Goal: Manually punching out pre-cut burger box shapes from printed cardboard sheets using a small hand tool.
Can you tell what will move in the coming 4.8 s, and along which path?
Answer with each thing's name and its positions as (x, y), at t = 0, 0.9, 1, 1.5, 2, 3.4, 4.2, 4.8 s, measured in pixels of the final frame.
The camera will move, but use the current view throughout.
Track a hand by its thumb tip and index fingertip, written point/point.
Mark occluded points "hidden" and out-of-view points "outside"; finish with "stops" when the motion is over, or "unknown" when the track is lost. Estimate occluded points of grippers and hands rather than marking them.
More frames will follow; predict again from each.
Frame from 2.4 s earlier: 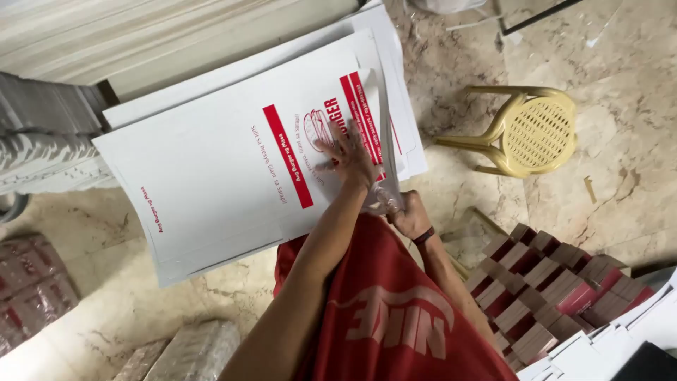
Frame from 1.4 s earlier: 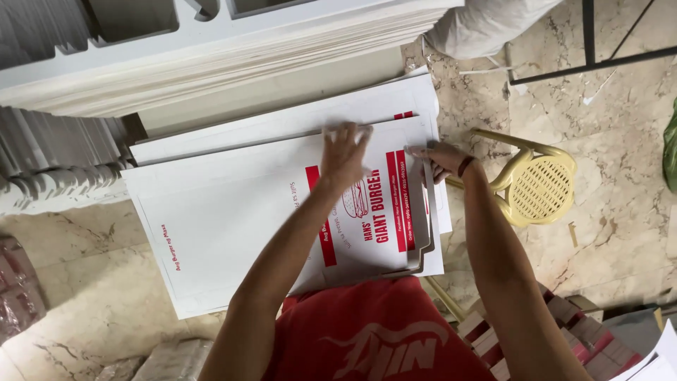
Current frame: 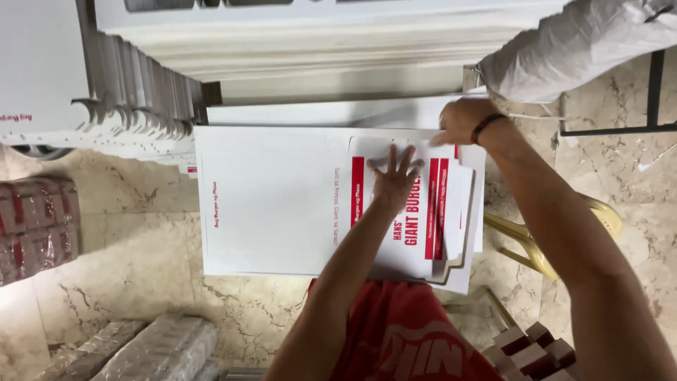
bunch of printed burger box blanks: (333, 203) (332, 201) (343, 197) (341, 190) (342, 195) (341, 199) (340, 195) (337, 192)
left hand: (396, 197)/(419, 168) (320, 266)/(346, 253) (322, 263)/(348, 249) (337, 259)/(372, 265) (330, 262)/(368, 250) (325, 266)/(363, 244) (335, 248)/(364, 240) (404, 252)/(422, 243)
right hand: (436, 145)/(447, 136) (360, 262)/(358, 267) (367, 268)/(364, 267) (358, 261)/(353, 265) (349, 267)/(353, 264) (348, 263)/(340, 277) (344, 263)/(340, 274) (471, 267)/(475, 269)

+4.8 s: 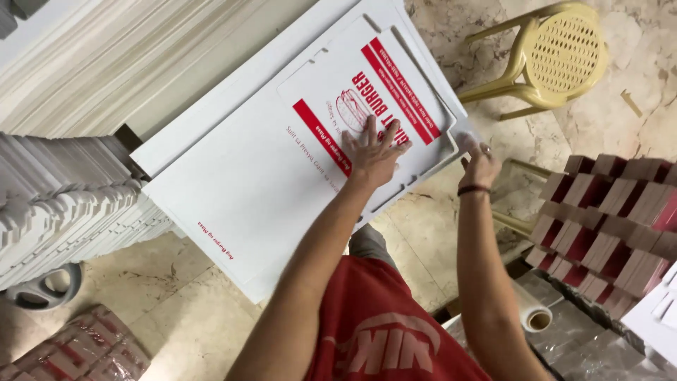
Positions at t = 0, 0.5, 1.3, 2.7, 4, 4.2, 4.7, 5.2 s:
bunch of printed burger box blanks: (301, 153) (306, 154) (306, 176) (303, 177) (328, 188) (352, 226) (321, 351) (337, 247)
left hand: (395, 165)/(407, 146) (392, 159)/(408, 138) (252, 284)/(263, 240) (247, 255)/(269, 232) (245, 251)/(220, 223) (285, 353)/(292, 305) (45, 313)/(124, 238) (169, 285)/(154, 262)
right hand: (468, 138)/(475, 138) (474, 142)/(473, 139) (267, 293)/(275, 300) (232, 297)/(249, 286) (327, 286)/(344, 289) (426, 321)/(429, 303) outside (522, 206)/(532, 170)

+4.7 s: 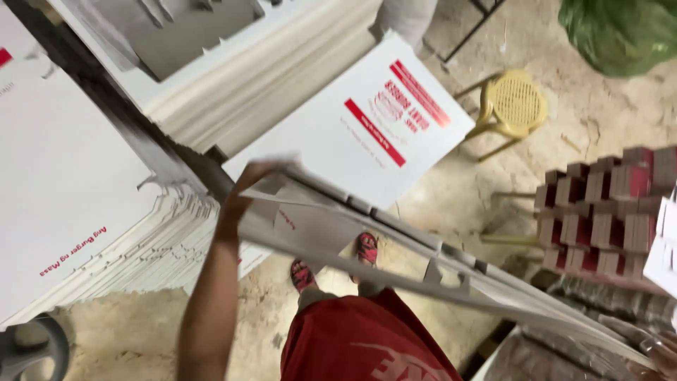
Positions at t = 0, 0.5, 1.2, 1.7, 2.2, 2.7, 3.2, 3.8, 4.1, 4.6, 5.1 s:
bunch of printed burger box blanks: (434, 259) (428, 178) (351, 163) (345, 168) (350, 156) (360, 143) (356, 147) (371, 145) (371, 143) (364, 152) (367, 151)
left hand: (251, 198)/(285, 163) (282, 240)/(266, 224) (299, 220)/(285, 224) (326, 198)/(286, 205) (451, 132)/(443, 106) (452, 125)/(445, 99) (441, 131)/(438, 110) (457, 142)/(452, 110) (451, 137)/(451, 108) (449, 139)/(443, 116) (405, 197)/(392, 160)
right hand: (625, 297)/(614, 277) (551, 118)/(545, 109) (469, 94)/(481, 113) (465, 128)/(463, 128) (462, 135)/(469, 133) (463, 124)/(467, 128) (467, 110)/(469, 133) (475, 127)/(477, 145) (470, 125)/(470, 140) (477, 134)/(471, 142) (414, 212)/(406, 188)

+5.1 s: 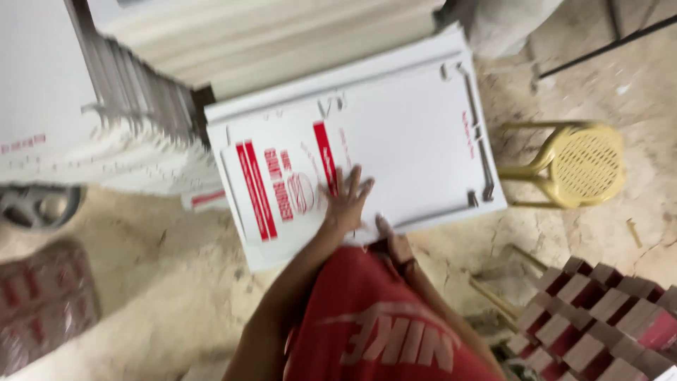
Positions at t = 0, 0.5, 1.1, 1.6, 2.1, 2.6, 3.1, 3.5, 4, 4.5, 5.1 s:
bunch of printed burger box blanks: (354, 159) (357, 154) (358, 174) (374, 156) (351, 168) (346, 169) (357, 171) (370, 171) (358, 173) (369, 159) (362, 157)
white cardboard offcut frame: hidden hidden hidden hidden hidden hidden hidden (363, 163) (359, 164) (369, 158) (369, 144)
left hand: (365, 227)/(371, 183) (365, 222)/(376, 177) (361, 208)/(375, 185) (306, 197)/(288, 174) (255, 228)/(251, 230) (254, 229)/(247, 229) (254, 227)/(248, 224) (258, 229)/(245, 226) (247, 226)/(239, 224) (249, 220)/(246, 219) (207, 221)/(198, 214)
right hand: (373, 243)/(381, 214) (366, 222)/(373, 235) (383, 232)/(389, 239) (384, 220)/(378, 229) (488, 151)/(506, 148) (473, 118)/(490, 126) (474, 137)/(485, 125) (487, 126)/(494, 125) (494, 123)/(494, 129) (483, 119)/(493, 114) (532, 82)/(529, 87)

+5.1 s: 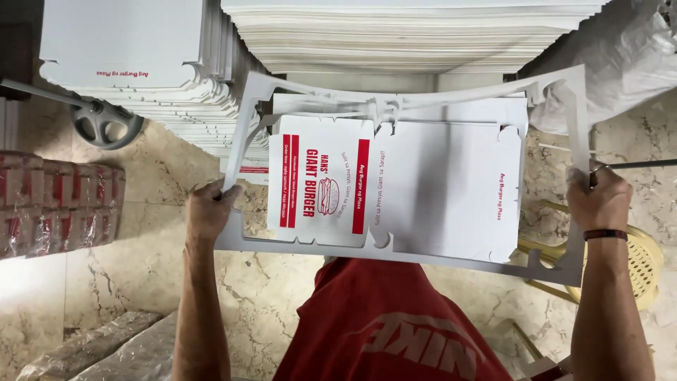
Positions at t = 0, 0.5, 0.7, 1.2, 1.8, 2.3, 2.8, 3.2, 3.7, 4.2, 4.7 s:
bunch of printed burger box blanks: (394, 188) (394, 188) (394, 188) (394, 188) (394, 188) (394, 188) (394, 188) (394, 188) (381, 190) (368, 206) (385, 208)
white cardboard offcut frame: (404, 175) (406, 179) (406, 172) (409, 117) outside outside outside outside stops
left hand: (240, 190)/(235, 181) (225, 172)/(216, 167) (218, 182)/(212, 193) (155, 97)/(146, 122) outside outside (270, 18)/(276, 1) (278, 13)/outside (294, 188)/(271, 178) (260, 190)/(258, 192) (216, 184)/(221, 162)
right hand: (577, 171)/(573, 174) (586, 168)/(585, 160) (599, 171)/(599, 182) unknown

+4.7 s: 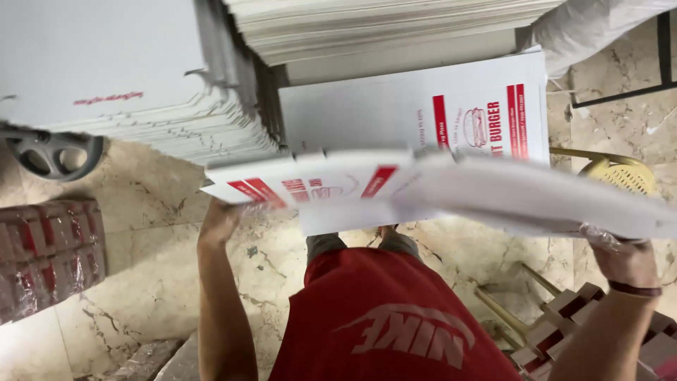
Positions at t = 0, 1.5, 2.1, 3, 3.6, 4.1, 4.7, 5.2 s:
bunch of printed burger box blanks: (418, 185) outside outside (165, 16) stops
bunch of printed cardboard sheets: (418, 127) (418, 127) (418, 127) (411, 138) (419, 140) (414, 139) (424, 142) (430, 141)
left hand: (258, 201)/(253, 174) outside outside (302, 196)/(300, 193) (320, 204)/(303, 198) (317, 203)/(293, 194) (320, 205)/(297, 198) (319, 203)/(294, 193)
right hand: (577, 238)/(573, 222) (169, 106)/(200, 78) (117, 69)/(145, 86) (546, 190)/(560, 190) (552, 184)/(553, 180) (545, 172)/(555, 179) (562, 161)/(555, 168) (565, 155)/(553, 166)

